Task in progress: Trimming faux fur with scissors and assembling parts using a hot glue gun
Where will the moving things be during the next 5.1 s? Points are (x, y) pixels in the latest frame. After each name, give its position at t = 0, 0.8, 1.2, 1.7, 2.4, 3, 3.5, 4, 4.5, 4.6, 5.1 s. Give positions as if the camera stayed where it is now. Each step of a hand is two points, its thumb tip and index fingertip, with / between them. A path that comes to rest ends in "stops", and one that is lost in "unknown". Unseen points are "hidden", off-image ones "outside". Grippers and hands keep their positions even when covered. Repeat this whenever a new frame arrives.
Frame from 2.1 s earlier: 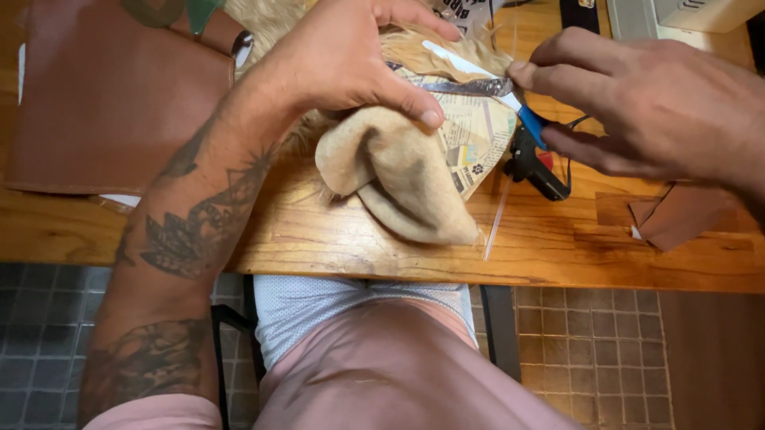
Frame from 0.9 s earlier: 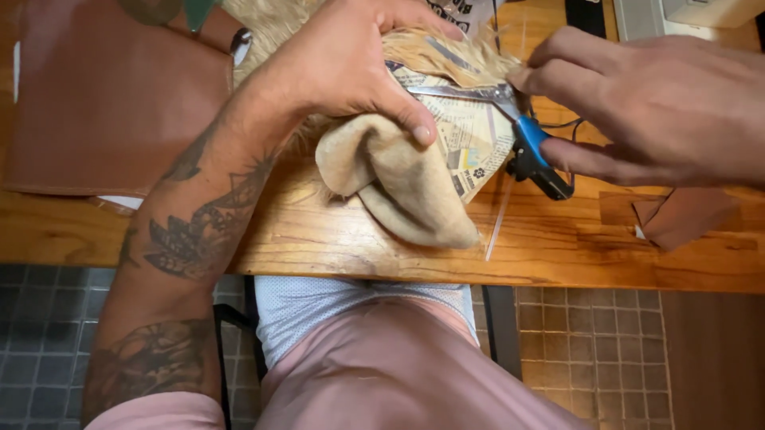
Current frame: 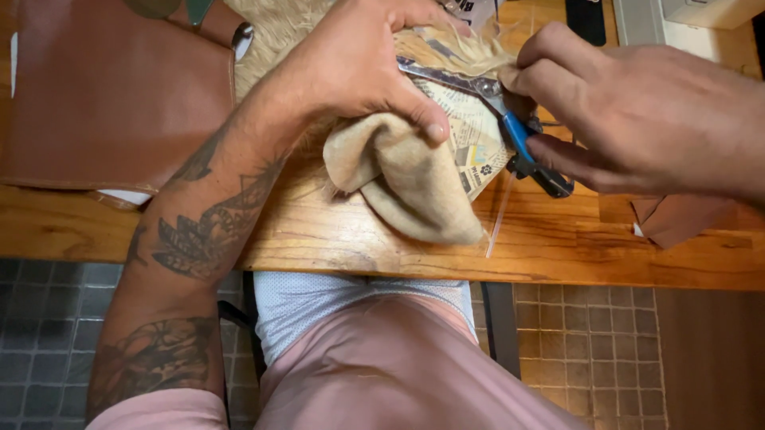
blue-handled scissors: (493, 94) (496, 89) (488, 94) (520, 164) (544, 133) (545, 143) (485, 183) (501, 182) (476, 188) (481, 187) (493, 189)
newspaper-covered form with beige faux fur: (418, 137) (420, 131) (411, 128) (417, 114) (424, 112) (400, 139) (378, 152) (366, 166) (368, 177) (360, 175) (335, 171)
left hand: (448, 140)/(468, 37) (445, 130)/(467, 16) (460, 61)/(457, 58) outside (297, 79)/(330, 73) (292, 144)/(310, 114) (327, 192)/(336, 134) (318, 193)/(322, 125) (337, 234)/(330, 155) (327, 227)/(323, 151) (273, 224)/(293, 168)
right hand: (528, 147)/(520, 84) (529, 129)/(508, 77) (501, 156)/(518, 85) (508, 229)/(502, 140) (511, 226)/(519, 154) (482, 233)/(504, 154) (435, 258)/(466, 179) (470, 222)/(499, 188) (481, 221)/(479, 212) (481, 228)/(488, 218) (500, 222)/(500, 215)

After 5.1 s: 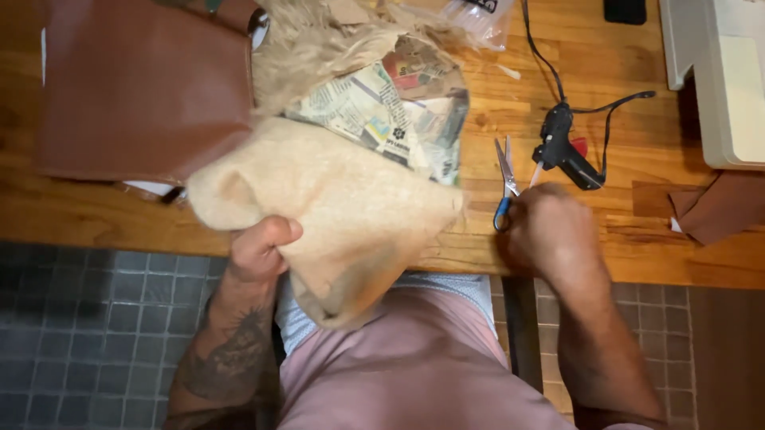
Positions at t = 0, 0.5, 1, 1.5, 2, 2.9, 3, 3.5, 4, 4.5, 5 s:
blue-handled scissors: (509, 185) (451, 210) stops
newspaper-covered form with beige faux fur: (344, 167) (348, 135) (385, 127) (388, 138) (386, 137) (380, 134) (380, 134) (382, 122) (381, 101) (370, 93) (369, 95)
left hand: (283, 222)/(302, 165) (300, 168)/(331, 103) (333, 106)/(343, 104) (349, 120)/(359, 98) (343, 120)/(353, 95) (336, 115)/(341, 85) (337, 118)/(342, 90) (342, 100)/(353, 75) (339, 74)/(345, 49) (328, 56)/(334, 62) (325, 60)/(333, 61)
right hand: (517, 218)/(518, 210) (558, 171)/(572, 133) (626, 199)/(608, 149) (544, 138)/(557, 145) (531, 135)/(536, 126) (517, 175)/(540, 165) (514, 181)/(545, 198) (509, 195)/(522, 174) (508, 176)/(530, 167) (496, 171)/(501, 156) (500, 193)/(513, 193)

